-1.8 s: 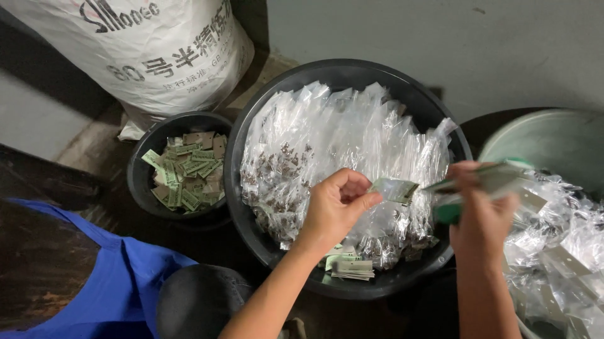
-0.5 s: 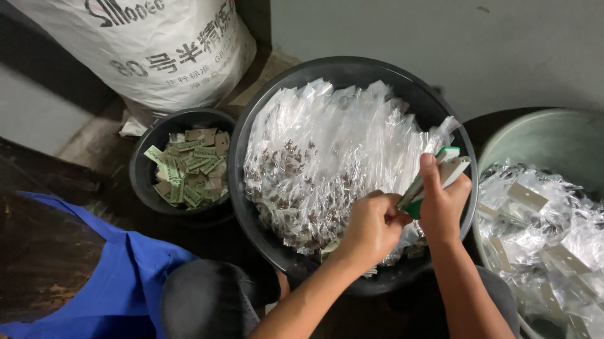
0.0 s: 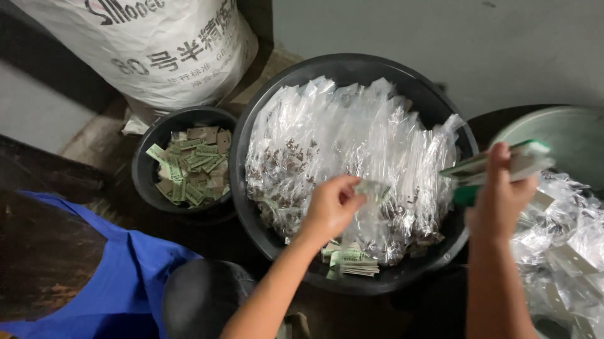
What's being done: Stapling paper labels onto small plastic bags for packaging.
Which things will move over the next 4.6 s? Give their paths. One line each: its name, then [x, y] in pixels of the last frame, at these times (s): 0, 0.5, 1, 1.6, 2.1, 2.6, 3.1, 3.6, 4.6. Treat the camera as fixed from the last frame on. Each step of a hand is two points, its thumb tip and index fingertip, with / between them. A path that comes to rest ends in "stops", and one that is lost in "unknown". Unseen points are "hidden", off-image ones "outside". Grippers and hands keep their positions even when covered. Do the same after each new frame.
green and white stapler: [495, 169] [525, 176] [547, 188] [497, 186] [494, 174] [499, 182] [483, 177] [467, 146] [454, 195]
green paper label with clear bags attached: [370, 198] [447, 172] [511, 147] [424, 170] [442, 162] [424, 184] [397, 176] [411, 185] hidden
small clear bag of dark pieces: hidden hidden hidden [400, 128] [428, 150] [411, 209] [395, 202] [410, 209] hidden
left hand: [365, 199]/[366, 191] [389, 163]/[385, 148] [380, 152]/[363, 153] [386, 141]/[385, 128] [429, 188]/[416, 157] [425, 220]/[443, 189] [406, 183]/[395, 169] [414, 185]/[411, 181] [409, 197]/[394, 161]
right hand: [484, 149]/[484, 154] [486, 174]/[515, 167] [533, 170]/[553, 183] [456, 182]/[473, 176] [443, 165]/[470, 160] [447, 187]/[473, 169] [441, 170]/[464, 162] [462, 116]/[457, 153] [472, 177]/[451, 180]

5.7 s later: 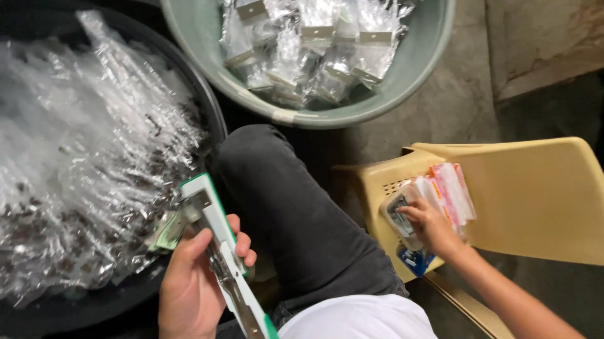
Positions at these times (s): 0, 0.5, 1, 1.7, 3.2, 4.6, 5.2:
green and white stapler: [225, 256] [226, 262] [221, 267] [224, 267] [211, 284] [206, 277] [210, 282]
strip of metal staples: hidden hidden [409, 217] [418, 223] [212, 254] [210, 242] [211, 254]
left hand: [203, 231]/[231, 220] [210, 236]/[220, 222] [207, 239]/[216, 225] [213, 239]/[220, 226] [215, 271]/[208, 234] [199, 264]/[220, 242] [208, 273]/[227, 236]
right hand: [410, 220]/[400, 211] [406, 221]/[409, 215] [415, 220]/[412, 213] [421, 216]/[416, 216] [226, 247]/[207, 241] [220, 235]/[210, 228] [218, 253]/[209, 247]

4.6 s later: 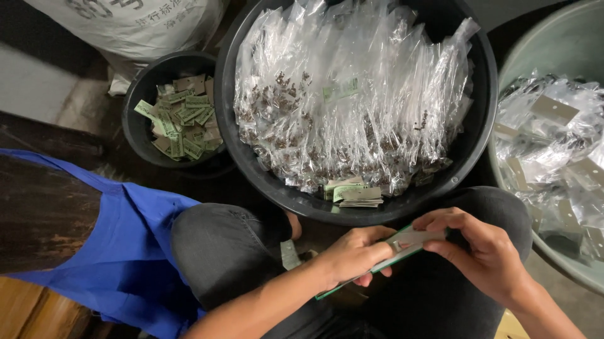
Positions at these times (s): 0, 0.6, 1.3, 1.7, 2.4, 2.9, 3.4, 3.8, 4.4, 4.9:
green and white stapler: [382, 256] [375, 261] [372, 266] [373, 265] [372, 265] [370, 268] [363, 280] [362, 259] stops
strip of metal staples: [415, 240] [409, 249] [412, 253] [412, 252] [407, 252] [398, 257] [396, 253] [395, 249] [393, 246] [391, 246]
left hand: [395, 245]/[407, 243] [383, 255]/[402, 241] [381, 261]/[403, 253] [380, 262]/[403, 249] [380, 260]/[400, 253] [379, 263]/[400, 254] [380, 274]/[392, 279] [374, 251]/[397, 245] [374, 250]/[398, 240] [374, 249]/[396, 247]
right hand: [431, 245]/[430, 233] [418, 255]/[414, 244] [422, 255]/[416, 244] [421, 256]/[416, 245] [413, 255]/[410, 242] [408, 255]/[404, 251] [400, 269]/[392, 267] [415, 260]/[402, 248] [416, 252]/[404, 244] [411, 258]/[401, 243]

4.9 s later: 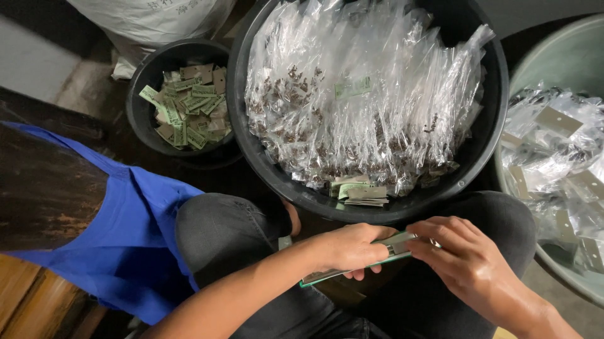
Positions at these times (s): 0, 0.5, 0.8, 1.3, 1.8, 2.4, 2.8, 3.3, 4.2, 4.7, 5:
green and white stapler: [368, 256] [417, 210] [456, 157] [485, 52] [417, 78] [480, 38] [497, 55] [483, 62] [477, 47] [469, 50] [470, 50]
green paper label with clear bags attached: [353, 89] [353, 89] [353, 89] [355, 91] [373, 77] [392, 36] [411, 57] [402, 51] [418, 89] [416, 100] [410, 91]
small clear bag of dark pieces: hidden hidden hidden [356, 111] [370, 103] [399, 56] [413, 74] [402, 83] [420, 114] [423, 121] [407, 117]
left hand: [382, 249]/[402, 249] [408, 229]/[419, 213] [409, 159]/[458, 111] [347, 92]/[345, 82] [369, 72]/[360, 67] [404, 6]/[396, 7] [430, 49]/[450, 21] [417, 52]/[406, 32] [433, 93]/[424, 71] [433, 97]/[422, 93] [410, 101]/[397, 95]
right hand: [420, 260]/[410, 245] [428, 228]/[413, 217] [479, 146]/[419, 135] [482, 29]/[477, 33] [391, 78]/[399, 79] [426, 46]/[460, 16] [450, 68]/[475, 47] [430, 67]/[462, 47] [474, 4]/[467, 42] [468, 11]/[461, 49] [470, 14]/[465, 34]

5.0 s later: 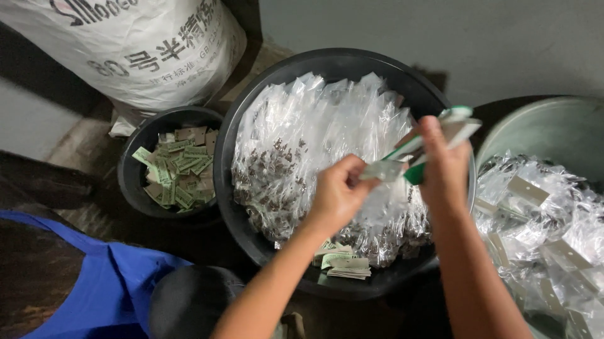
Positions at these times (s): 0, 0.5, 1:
green and white stapler: [431, 143] [425, 175] [432, 171]
green paper label with clear bags attached: [382, 175] [368, 160] [379, 164]
small clear bag of dark pieces: [380, 200] [365, 191] [375, 186]
left hand: [382, 185]/[371, 179] [365, 168]/[338, 161] [398, 216]/[345, 147]
right hand: [428, 116]/[427, 129] [389, 180]/[405, 170] [392, 174]/[410, 171]

